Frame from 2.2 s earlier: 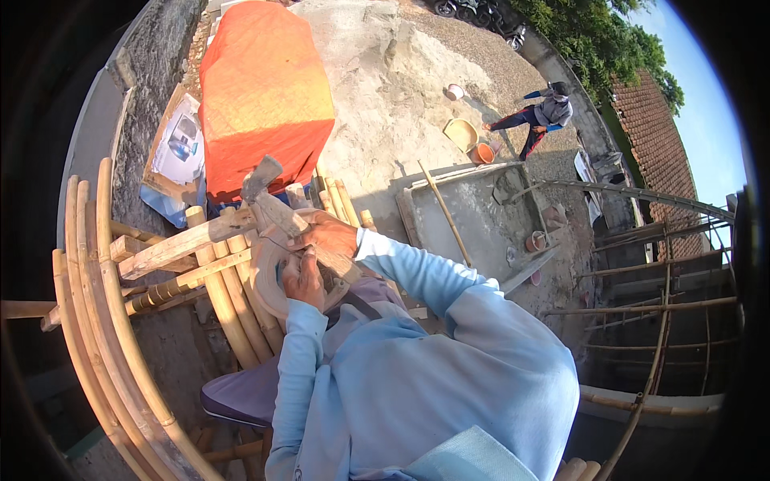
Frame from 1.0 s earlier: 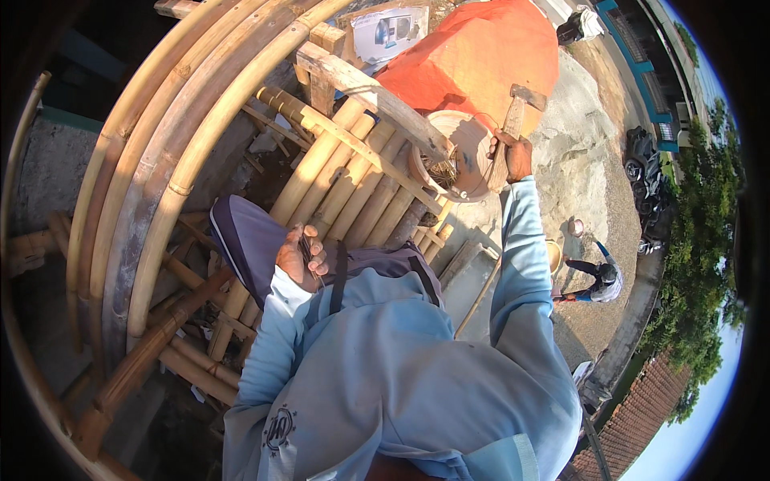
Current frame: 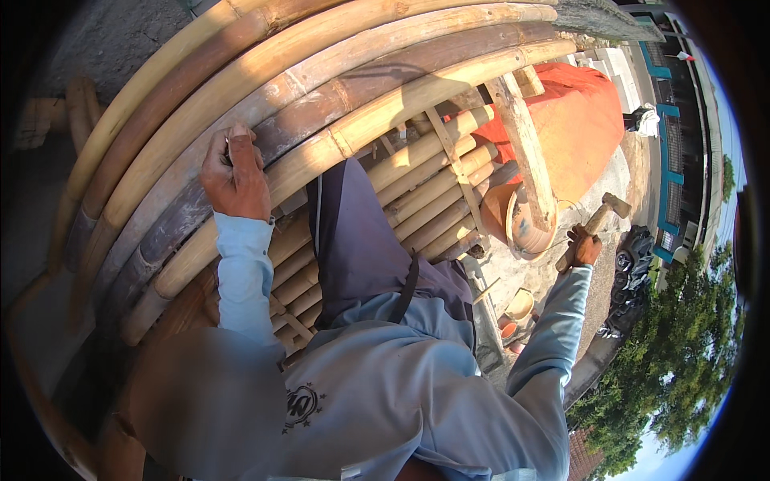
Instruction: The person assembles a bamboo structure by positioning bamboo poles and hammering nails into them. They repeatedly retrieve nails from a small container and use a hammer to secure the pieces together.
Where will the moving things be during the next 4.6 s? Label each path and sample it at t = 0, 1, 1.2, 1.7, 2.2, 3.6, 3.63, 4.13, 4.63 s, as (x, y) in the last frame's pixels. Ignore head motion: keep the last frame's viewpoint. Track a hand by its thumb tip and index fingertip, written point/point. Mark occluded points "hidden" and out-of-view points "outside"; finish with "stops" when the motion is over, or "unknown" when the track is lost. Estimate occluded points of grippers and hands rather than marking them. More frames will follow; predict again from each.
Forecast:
wooden-handled hatchet: (596, 222) (569, 160) (574, 154) (343, 56) (228, 169) (191, 183) (192, 179) (102, 269) (66, 315)
handful of metal nails: (227, 153) (251, 142) (247, 147) (208, 196) (233, 227) hidden hidden hidden hidden
left hand: (238, 124)/(250, 139) (250, 126)/(259, 134) (251, 125)/(262, 130) (171, 185)/(181, 175) (189, 229)/(194, 222) (146, 317)/(142, 307) (146, 314)/(140, 304) (145, 294)/(151, 288) (149, 286)/(149, 279)
right hand: (581, 225)/(578, 225) (559, 175)/(572, 178) (565, 171)/(578, 174) (343, 158)/(354, 132) (265, 236)/(246, 201) (243, 216)/(232, 192) (244, 217)/(232, 194) (154, 289)/(129, 249) (118, 337)/(70, 293)

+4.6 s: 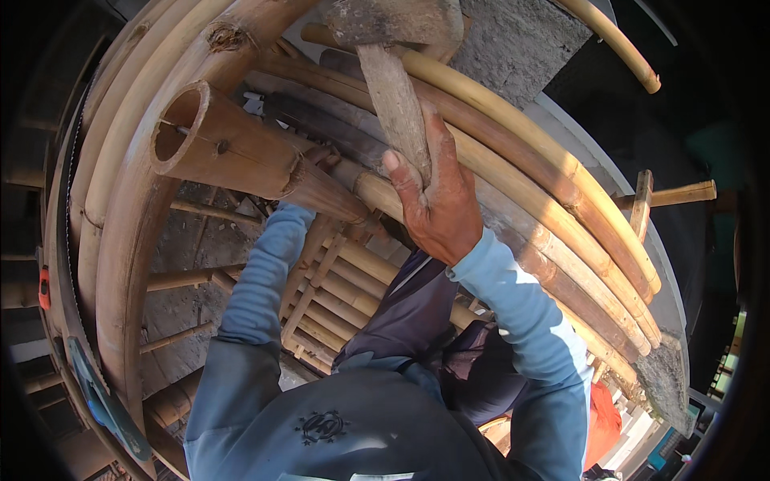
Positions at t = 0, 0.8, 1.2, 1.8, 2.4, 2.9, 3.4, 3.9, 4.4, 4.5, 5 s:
wooden-handled hatchet: (392, 96) (411, 91) (361, 170) (403, 92) (368, 118) (353, 164) (418, 63) (362, 152) (349, 140) (363, 127) (470, 218)
left hand: (338, 158)/(338, 155) (332, 161)/(329, 154) (331, 162)/(329, 154) (280, 149)/(289, 145) (288, 143)/(306, 142) (293, 141)/(306, 143) (292, 138)/(306, 140) (299, 137)/(311, 139) (293, 135)/(305, 136) (296, 133)/(308, 134) (282, 219)/(300, 219)
right hand: (385, 166)/(414, 105) (374, 168)/(401, 104) (382, 199)/(392, 146) (406, 158)/(438, 99) (372, 177)/(392, 117) (379, 210)/(383, 163) (406, 146)/(438, 83) (379, 198)/(390, 153) (369, 202)/(386, 166) (376, 207)/(391, 175) (432, 263)/(452, 250)

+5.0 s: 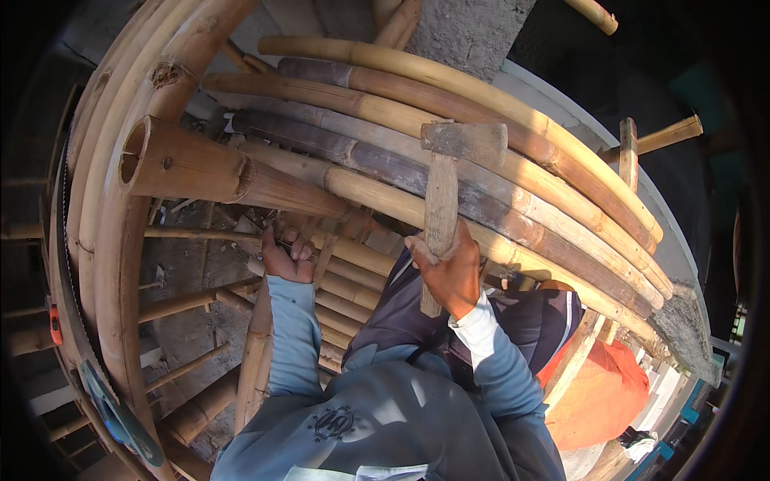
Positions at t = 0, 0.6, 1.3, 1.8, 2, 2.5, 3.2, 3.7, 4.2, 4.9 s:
wooden-handled hatchet: (442, 192) (426, 230) (407, 194) (431, 137) (440, 130) (413, 59) (334, 115) (355, 52) (347, 114) (375, 48)
handful of metal nails: (286, 247) (375, 253) (349, 280) (311, 166) (299, 127) (301, 136) (301, 138) (302, 137) (310, 133) hidden
left hand: (266, 225)/(282, 222) (354, 224)/(371, 217) (353, 269)/(350, 261) (251, 154)/(249, 147) (318, 124)/(316, 118) (315, 131)/(314, 126) (313, 129)/(310, 120) (314, 128)/(311, 120) (318, 126)/(316, 117) (284, 135)/(287, 126)
right hand: (410, 243)/(429, 227) (399, 273)/(416, 254) (397, 249)/(413, 222) (432, 184)/(454, 167) (438, 176)/(459, 162) (388, 108)/(403, 92) (356, 149)/(373, 134) (345, 105)/(372, 98) (357, 137)/(380, 131) (359, 101)/(389, 99)

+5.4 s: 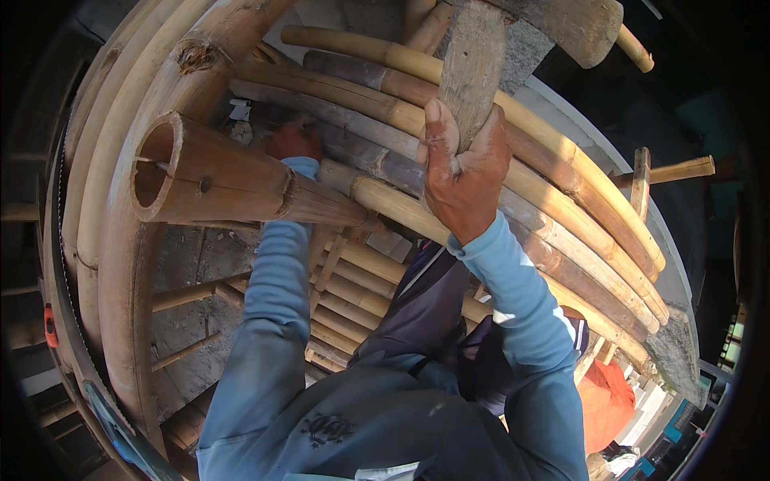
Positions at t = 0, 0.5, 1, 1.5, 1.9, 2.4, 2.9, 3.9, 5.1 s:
wooden-handled hatchet: (473, 66) (457, 96) (366, 160) (364, 144) (379, 169) (477, 73) (490, 66) stops
handful of metal nails: hidden hidden hidden (292, 131) (297, 127) (339, 83) (341, 98) (419, 257) (410, 128)
left hand: (310, 133)/(308, 123) (308, 130)/(303, 122) (308, 132)/(309, 123) (299, 132)/(298, 123) (304, 129)/(299, 125) (350, 81)/(341, 72) (352, 94)/(336, 94) (411, 231)/(422, 222) (415, 98)/(417, 104)
right hand: (402, 126)/(425, 117) (406, 145)/(430, 134) (381, 196)/(400, 183) (380, 177)/(403, 167) (390, 213)/(408, 201) (471, 117)/(492, 102) (484, 93)/(498, 91) (483, 87)/(496, 90) (479, 92)/(491, 93)

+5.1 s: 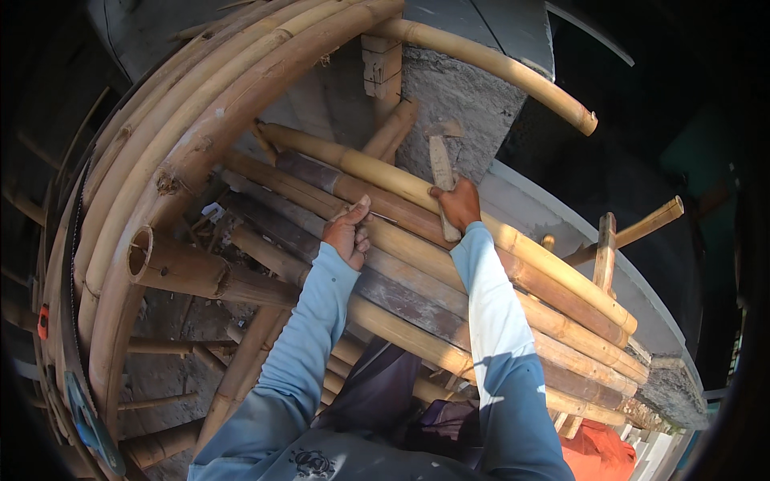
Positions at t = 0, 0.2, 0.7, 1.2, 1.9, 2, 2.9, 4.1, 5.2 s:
wooden-handled hatchet: (442, 166) (437, 166) (441, 165) (440, 165) (371, 141) (377, 110) (397, 126) (435, 90) (419, 79)
handful of metal nails: (357, 228) (350, 223) (333, 158) (346, 151) (353, 153) (351, 153) (349, 149) hidden hidden
left hand: (362, 201)/(365, 206) (365, 225)/(354, 221) (348, 150)/(344, 148) (354, 147)/(349, 145) (358, 151)/(354, 147) (355, 151)/(351, 147) (352, 147)/(349, 140) (342, 150)/(336, 141) (342, 149)/(334, 149)
right hand: (431, 190)/(446, 189) (429, 191)/(444, 187) (431, 190)/(446, 184) (431, 190)/(445, 183) (382, 174)/(389, 144) (382, 147)/(400, 109) (400, 166)/(415, 136) (396, 136)/(423, 102) (390, 149)/(413, 122)

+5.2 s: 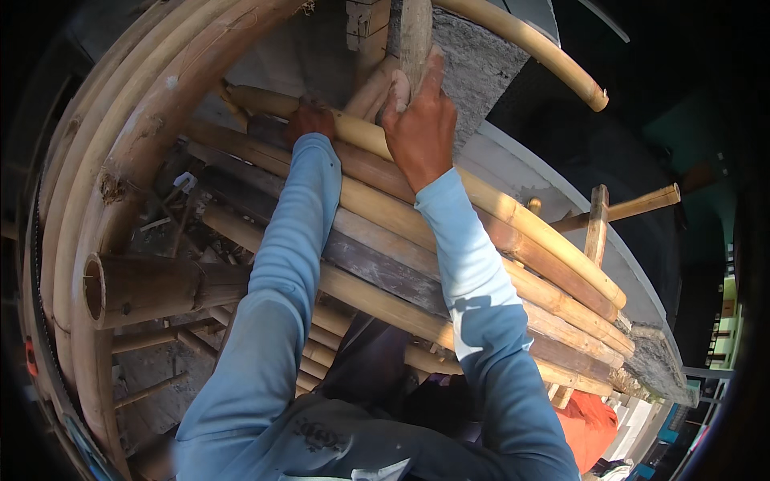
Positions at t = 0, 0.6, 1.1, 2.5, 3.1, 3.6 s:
wooden-handled hatchet: (416, 30) (451, 150) (426, 145) (462, 165) (440, 152) (400, 137)
handful of metal nails: hidden (374, 158) (372, 153) (298, 147) (305, 142) (290, 142)
left hand: (319, 106)/(311, 106) (368, 139)/(371, 127) (366, 142)/(369, 127) (320, 132)/(318, 133) (314, 127)/(304, 128) (290, 128)/(295, 125)
right hand: (380, 108)/(407, 78) (408, 180)/(435, 162) (401, 179)/(425, 158) (420, 183)/(445, 174) (413, 180)/(436, 164) (392, 180)/(408, 155)

